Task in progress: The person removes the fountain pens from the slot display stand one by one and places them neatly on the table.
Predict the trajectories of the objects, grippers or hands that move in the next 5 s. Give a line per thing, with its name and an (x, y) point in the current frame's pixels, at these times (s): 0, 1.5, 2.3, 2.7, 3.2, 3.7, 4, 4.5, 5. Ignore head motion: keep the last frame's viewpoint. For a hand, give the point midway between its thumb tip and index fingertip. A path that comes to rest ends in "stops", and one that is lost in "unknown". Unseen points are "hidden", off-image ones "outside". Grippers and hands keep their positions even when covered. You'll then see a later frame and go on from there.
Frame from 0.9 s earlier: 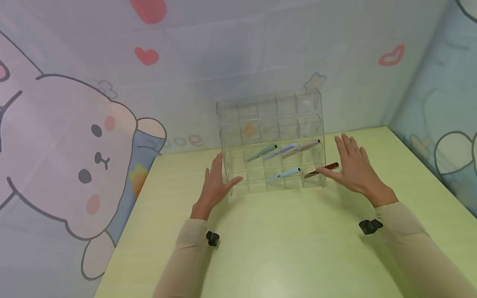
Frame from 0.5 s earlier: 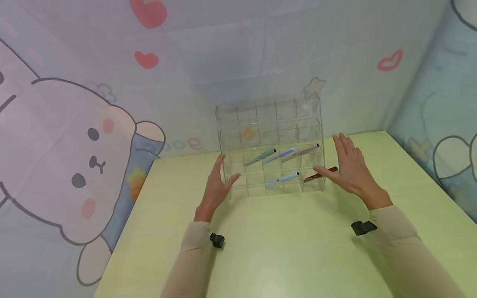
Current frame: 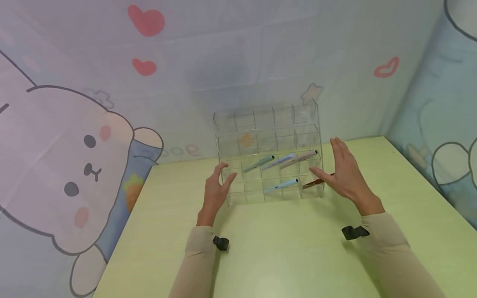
beige fountain pen: (299, 160) (299, 160) (298, 159) (302, 157) (319, 147) (336, 143) (336, 144) (319, 159) (299, 172)
right hand: (315, 153) (301, 155) (301, 155) (305, 154) (318, 148) (339, 137) (339, 137) (321, 144) (297, 156)

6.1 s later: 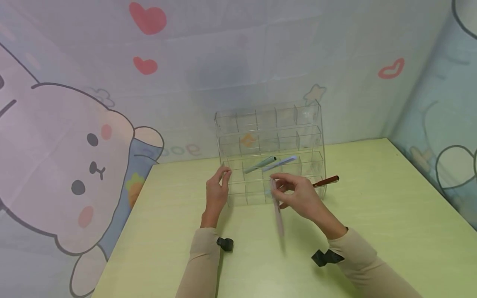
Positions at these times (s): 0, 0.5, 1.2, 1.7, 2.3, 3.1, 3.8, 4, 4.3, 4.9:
beige fountain pen: (277, 208) (271, 223) (267, 239) (264, 243) stops
right hand: (267, 183) (259, 197) (256, 212) (255, 218) (256, 220) (255, 221) (255, 217) (255, 212) (255, 204) (267, 185)

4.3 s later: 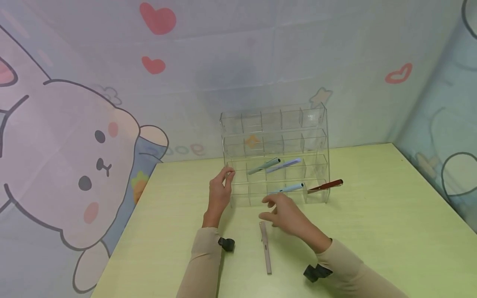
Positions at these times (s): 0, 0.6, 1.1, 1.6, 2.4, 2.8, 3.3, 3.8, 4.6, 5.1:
lavender fountain pen: (283, 166) (283, 166) (283, 166) (283, 166) (283, 166) (283, 165) (283, 165) (286, 162) (298, 158) (306, 156)
right hand: (258, 205) (270, 187) (281, 173) (290, 164) (285, 160) (283, 160) (282, 160) (286, 157) (299, 153) (304, 155)

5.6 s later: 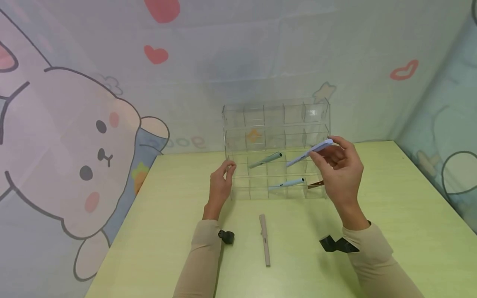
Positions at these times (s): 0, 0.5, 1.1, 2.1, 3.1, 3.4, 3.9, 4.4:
lavender fountain pen: (309, 153) (304, 158) (292, 169) (274, 220) (273, 240) stops
right hand: (312, 147) (305, 149) (293, 155) (266, 196) (268, 218) stops

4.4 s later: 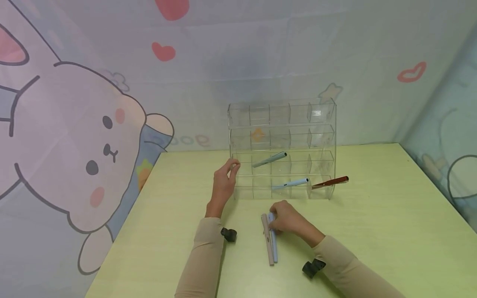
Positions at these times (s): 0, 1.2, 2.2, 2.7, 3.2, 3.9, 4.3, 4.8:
sage green fountain pen: (270, 160) (270, 160) (270, 160) (270, 160) (271, 158) (271, 158) (273, 157) (279, 150)
right hand: (268, 217) (267, 205) (273, 179) (278, 162) (278, 154) (276, 152) (277, 151) (283, 147)

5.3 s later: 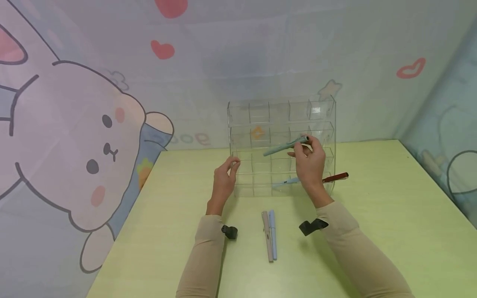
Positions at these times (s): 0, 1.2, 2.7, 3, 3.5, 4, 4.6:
sage green fountain pen: (286, 146) (304, 159) (294, 205) (291, 211) (289, 219) (285, 228) (283, 233)
right hand: (294, 139) (311, 144) (287, 179) (283, 184) (281, 193) (277, 203) (277, 211)

